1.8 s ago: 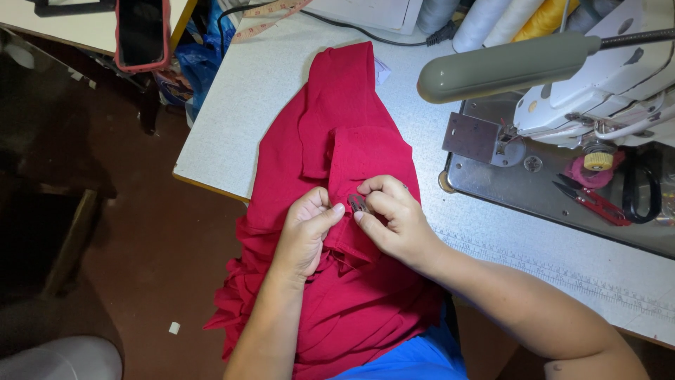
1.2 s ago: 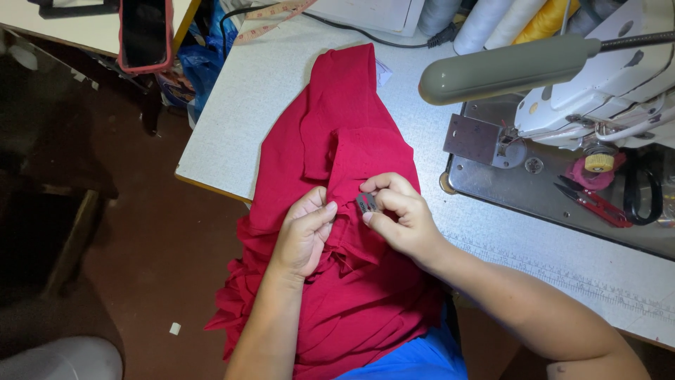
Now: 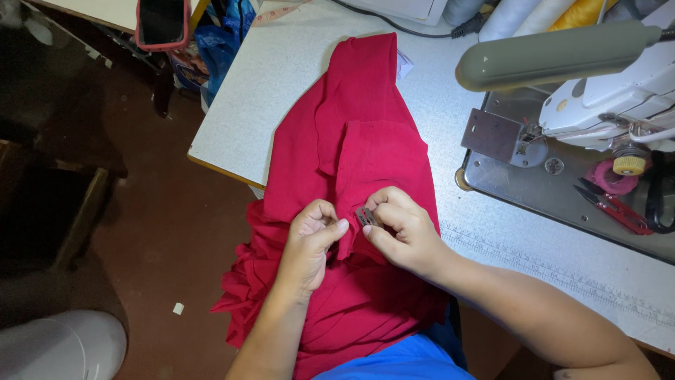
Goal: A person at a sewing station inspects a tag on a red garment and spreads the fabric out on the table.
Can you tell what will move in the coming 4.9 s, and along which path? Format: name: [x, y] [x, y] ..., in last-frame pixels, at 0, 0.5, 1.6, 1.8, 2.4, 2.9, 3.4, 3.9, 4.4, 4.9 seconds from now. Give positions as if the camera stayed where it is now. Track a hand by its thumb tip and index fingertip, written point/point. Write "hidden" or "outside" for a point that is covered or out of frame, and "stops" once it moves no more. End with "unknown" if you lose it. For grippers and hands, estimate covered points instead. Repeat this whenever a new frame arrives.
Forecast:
small metal razor blade: [366, 217] [361, 219] [369, 226] [371, 223] [365, 232] [366, 234] [363, 233] [361, 232] [361, 234] [364, 237]
left hand: [348, 224]/[339, 222] [349, 225]/[340, 224] [341, 226]/[336, 230] [355, 228]/[345, 232] [345, 235]/[342, 239] [353, 239]/[346, 240] [349, 240]/[342, 239] [349, 241]/[343, 241] [342, 238]/[341, 233] [340, 242]/[341, 235]
right hand: [365, 225]/[382, 234] [363, 227]/[380, 236] [366, 236]/[385, 246] [368, 234]/[387, 244] [363, 238]/[378, 248] [364, 243]/[382, 252] [362, 240]/[379, 248] [360, 240]/[376, 247] [363, 243]/[381, 249] [361, 246]/[382, 252]

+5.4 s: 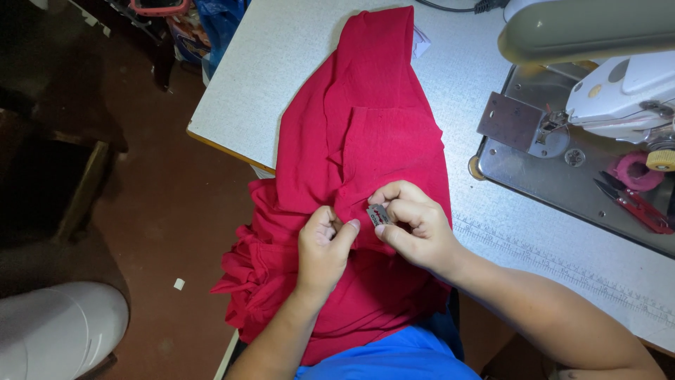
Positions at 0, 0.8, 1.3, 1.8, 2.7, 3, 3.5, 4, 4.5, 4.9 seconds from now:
small metal razor blade: [379, 215] [367, 225] [370, 229] [368, 228] [376, 221] [367, 230] stops
left hand: [356, 222]/[349, 226] [347, 229]/[346, 228] [349, 232]/[349, 228] [343, 224]/[348, 216] [359, 226]/[350, 227] [350, 229]/[344, 227] stops
right hand: [377, 225]/[396, 236] [367, 234]/[386, 241] [366, 239]/[387, 245] [368, 240]/[390, 244] [376, 234]/[394, 241] [367, 242]/[392, 244] stops

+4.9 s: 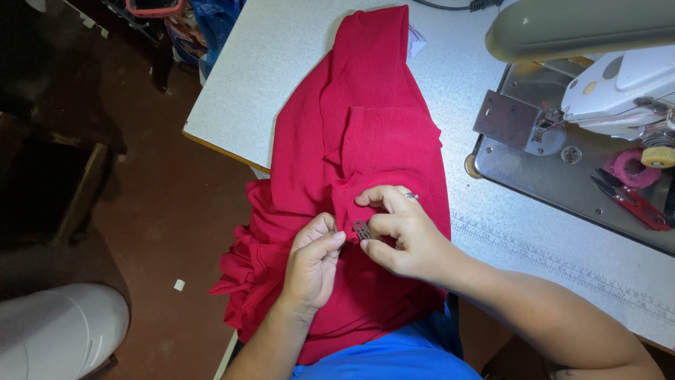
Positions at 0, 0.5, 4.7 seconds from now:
red garment: [346, 190] [352, 189] [339, 206]
small metal razor blade: [362, 230] [383, 228] hidden
left hand: [346, 233]/[343, 234] [339, 232]/[336, 233] [156, 243]/[131, 230]
right hand: [363, 244]/[385, 246] [386, 244]/[392, 247] [467, 102]/[455, 68]

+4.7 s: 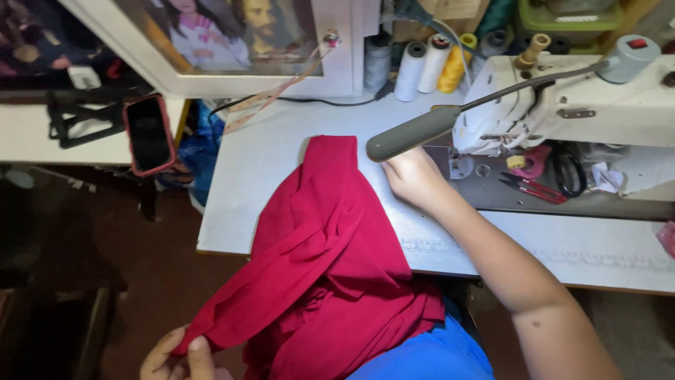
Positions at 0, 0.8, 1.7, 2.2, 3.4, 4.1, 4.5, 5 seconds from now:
red garment: [327, 264] [326, 295] [360, 245] [365, 243] [339, 254] [343, 245] stops
left hand: [198, 338]/[178, 335] outside/[4, 244] [220, 193]/[209, 185] [265, 196]/[249, 173] [216, 185]/[195, 173] [220, 163]/[215, 173] [256, 185]/[252, 188] [300, 167]/[271, 150]

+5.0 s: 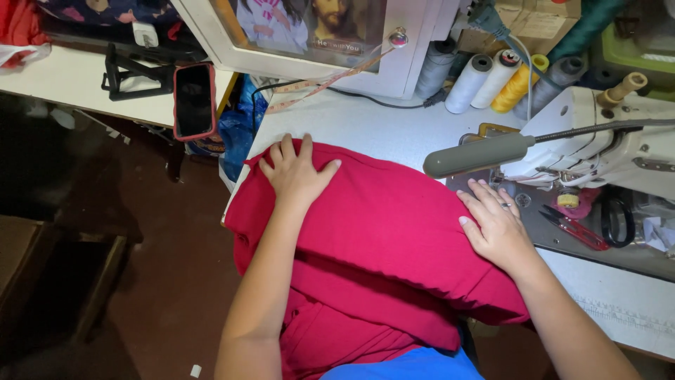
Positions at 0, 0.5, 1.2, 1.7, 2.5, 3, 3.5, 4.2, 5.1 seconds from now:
red garment: [364, 248] [362, 247] [367, 253] [369, 257] [359, 253] [359, 251] [371, 252] [358, 250] [375, 235]
left hand: [335, 162]/[309, 139] [323, 137]/[291, 119] [366, 182]/[366, 163] [369, 184]/[364, 150] [248, 168]/[244, 157] [244, 141]/[242, 146] [327, 187]/[315, 162] [385, 179]/[364, 155] [356, 144]/[335, 124]
right hand: [461, 219]/[459, 194] [461, 220]/[458, 195] [460, 220]/[458, 194] [461, 222]/[458, 193] [465, 214]/[466, 184] [486, 210]/[485, 182] [508, 198]/[499, 187] [540, 317]/[531, 320] [550, 244]/[546, 239]

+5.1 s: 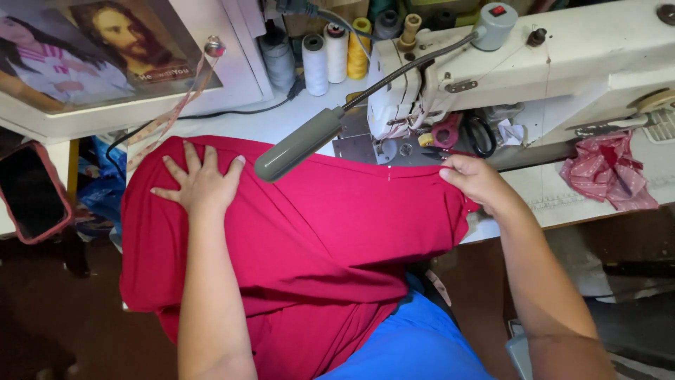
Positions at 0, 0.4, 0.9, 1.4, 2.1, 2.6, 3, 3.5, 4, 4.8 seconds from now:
red garment: [295, 237] [293, 237] [290, 240] [294, 250] [284, 255] [283, 252] [282, 252] [299, 243] [300, 240] [304, 256]
left hand: [236, 159]/[209, 148] [234, 156]/[205, 146] [225, 156]/[206, 140] [213, 190]/[190, 159] [372, 217]/[368, 184] [374, 218]/[373, 186] [374, 220]/[376, 189] [402, 227]/[386, 177] [406, 237]/[389, 170] [118, 270]/[108, 264]
right hand: [444, 174]/[440, 172] [453, 182]/[450, 173] [485, 209]/[487, 206] [471, 156]/[474, 151] [407, 167]/[397, 161] [385, 179]/[387, 177] [436, 146]/[436, 148] [512, 132]/[517, 133] [514, 133]/[518, 131] [478, 173]/[478, 180]

